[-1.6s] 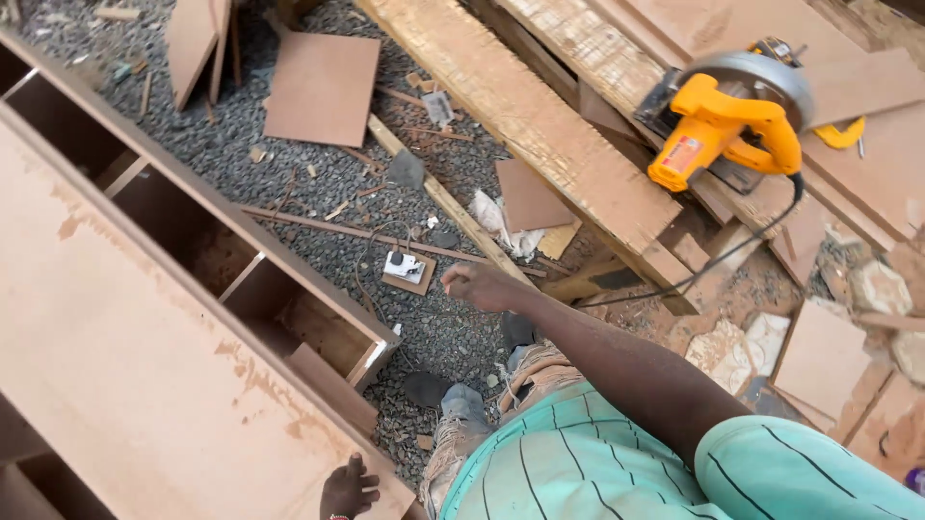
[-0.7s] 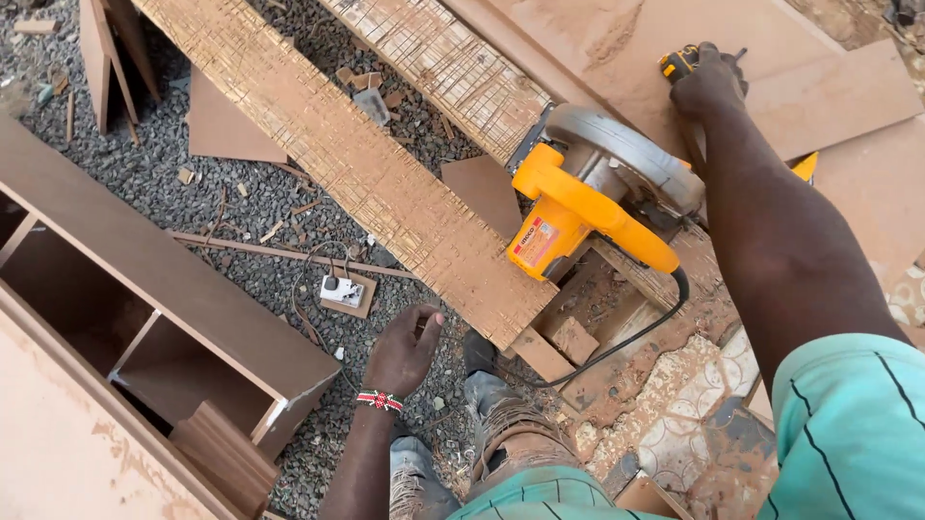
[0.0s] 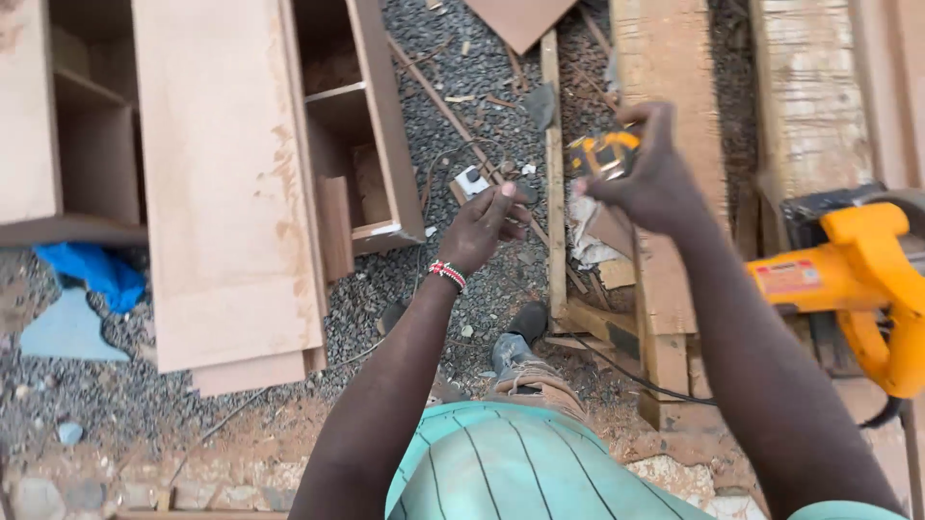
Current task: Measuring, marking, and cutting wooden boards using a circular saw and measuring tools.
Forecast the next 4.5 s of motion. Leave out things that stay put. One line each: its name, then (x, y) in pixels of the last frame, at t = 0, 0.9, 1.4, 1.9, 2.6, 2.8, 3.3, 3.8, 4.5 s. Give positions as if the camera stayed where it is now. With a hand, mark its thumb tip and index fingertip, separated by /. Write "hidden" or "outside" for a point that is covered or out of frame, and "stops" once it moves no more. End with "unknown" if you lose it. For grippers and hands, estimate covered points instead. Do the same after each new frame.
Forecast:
yellow and black tape measure: (604, 155) (345, 339) (374, 333) (374, 336) (396, 341) (482, 368) outside (839, 514) (897, 475)
left hand: (509, 188)/(522, 206) (194, 369)/(198, 366) (173, 365)/(179, 366) (172, 367)/(180, 372) (234, 268)/(247, 273) (409, 261)/(416, 268) outside/(724, 507) (898, 513)/outside outside
right hand: (584, 189)/(627, 131) (347, 351)/(336, 338) (374, 344)/(364, 325) (375, 344)/(366, 326) (379, 350)/(387, 322) (464, 369)/(485, 342) outside outside outside

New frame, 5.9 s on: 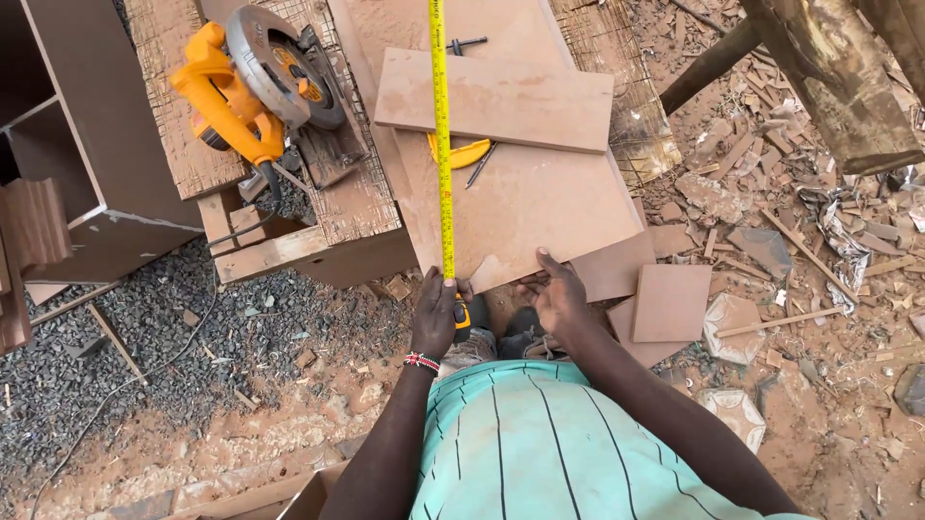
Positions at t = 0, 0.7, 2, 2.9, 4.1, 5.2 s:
yellow and black tape measure: (458, 313) (455, 312) (407, 316) (397, 335) (403, 329) (192, 385)
long dusty MDF board: (506, 159) (654, 121) (705, 126) stops
left hand: (446, 278)/(466, 287) (458, 301)/(463, 316) (421, 302)/(422, 299) (410, 325)/(420, 329) (427, 309)/(433, 311) (184, 359)/(182, 352)
right hand: (537, 248)/(545, 266) (696, 176)/(706, 179) (650, 220)/(659, 217) (648, 232)/(647, 226) (655, 232)/(646, 227) (134, 348)/(137, 344)

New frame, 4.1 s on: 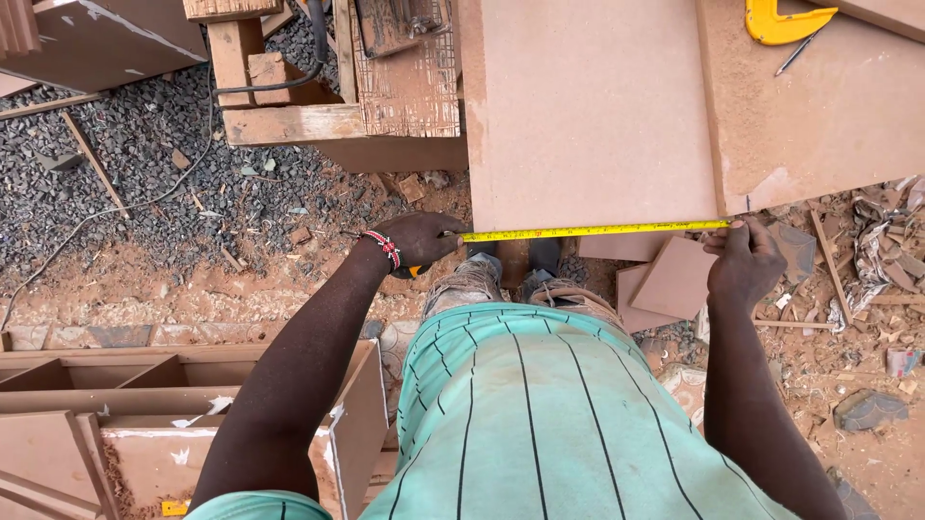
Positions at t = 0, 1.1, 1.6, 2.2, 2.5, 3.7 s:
yellow and black tape measure: (428, 253) (185, 249) (63, 49) outside outside outside
left hand: (461, 240)/(464, 241) (177, 219)/(175, 209) (79, 30)/(110, 48) outside outside outside
right hand: (739, 226)/(730, 217) (122, 197)/(124, 191) outside outside outside outside

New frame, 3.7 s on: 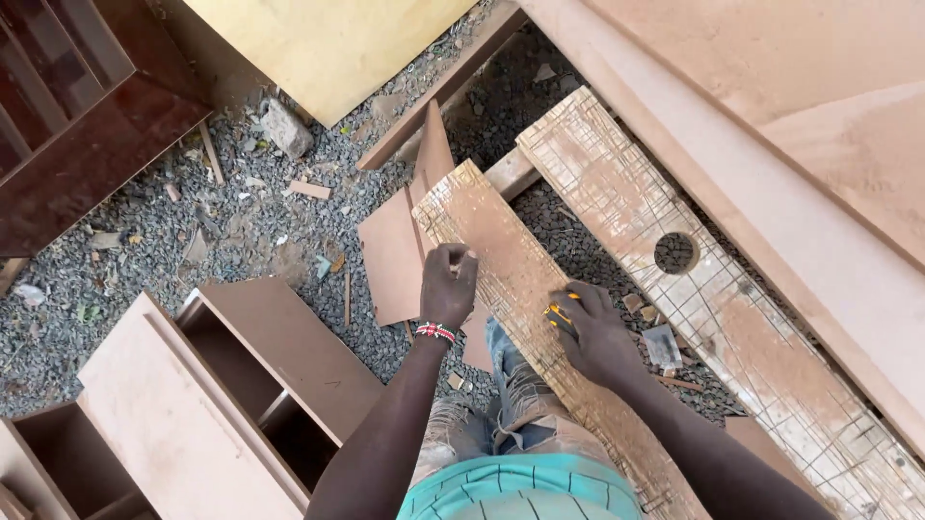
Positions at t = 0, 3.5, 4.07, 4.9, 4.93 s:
red bar clamp with blue handle: hidden hidden (274, 31) (492, 294) (502, 304)
right hand: (562, 326)/(551, 296) outside outside (514, 302)/(509, 282) (527, 313)/(513, 298)

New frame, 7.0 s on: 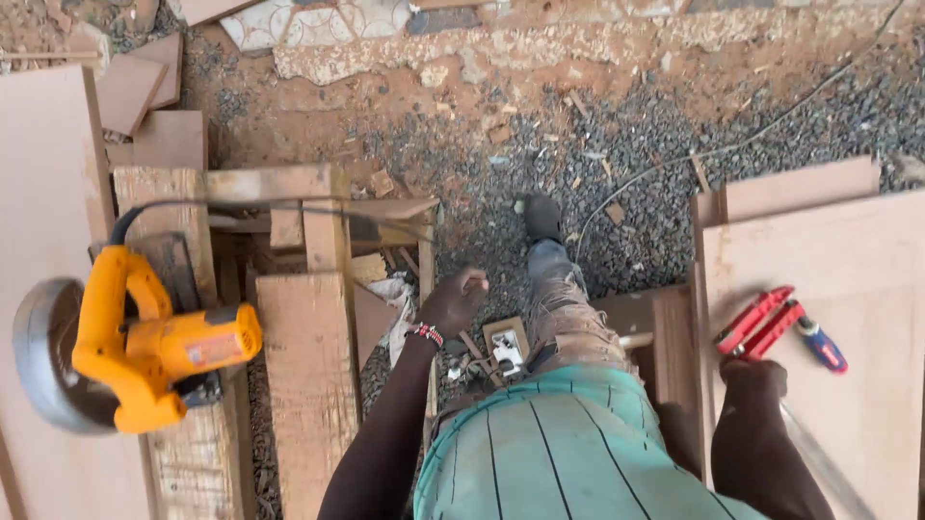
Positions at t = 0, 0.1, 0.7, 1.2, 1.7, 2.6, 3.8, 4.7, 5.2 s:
orange circular saw: (130, 339) (130, 339) (130, 339) (196, 353) (256, 361) outside outside outside outside
red bar clamp with blue handle: (766, 339) (765, 313) hidden hidden hidden hidden hidden hidden hidden
left hand: (487, 285)/(485, 277) (478, 261)/(475, 264) (364, 118)/(367, 126) (108, 370)/(103, 412) (186, 415)/(233, 413) outside (225, 19)/(221, 36) (283, 167)/(269, 211) (279, 169)/(272, 220)
right hand: (751, 369)/(765, 365) (739, 364)/(750, 355) (611, 32)/(618, 36) (204, 48)/(228, 63) (114, 188)/(151, 198) outside outside (125, 18)/(98, 19) outside

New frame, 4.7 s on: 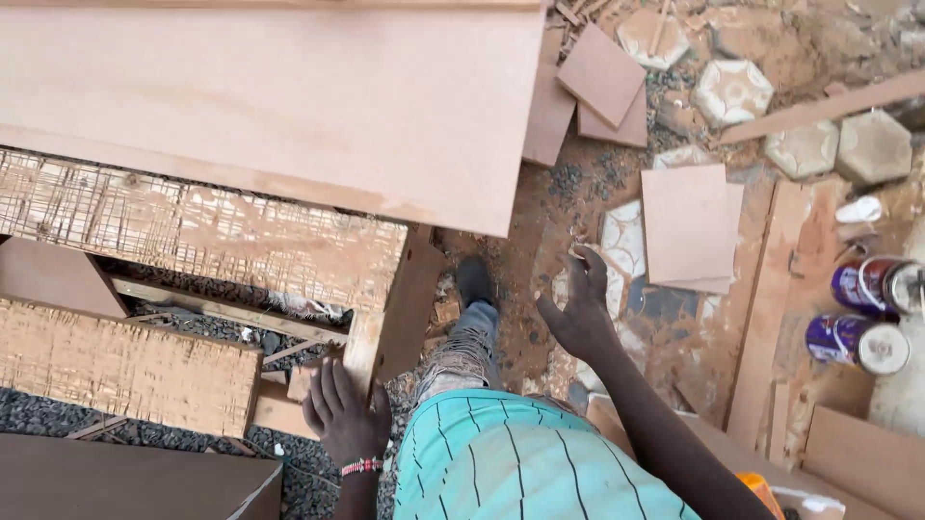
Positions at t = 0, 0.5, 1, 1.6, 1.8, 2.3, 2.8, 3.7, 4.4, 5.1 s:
yellow C-clamp: outside outside outside outside (388, 31) (354, 194) (445, 449) outside outside outside
short rectangular MDF board: outside outside outside outside outside outside (261, 189) hidden hidden hidden
pencil: hidden outside outside outside outside outside (332, 118) (389, 498) outside outside
left hand: (378, 380)/(335, 361) (381, 371)/(333, 352) (410, 48)/(394, 25) outside (428, 39)/(403, 41) (370, 196)/(391, 221) (443, 453)/(462, 436) outside outside outside
right hand: (542, 297)/(557, 259) (479, 87)/(482, 71) outside outside outside outside (329, 147)/(323, 96) (388, 473)/(386, 465) outside outside

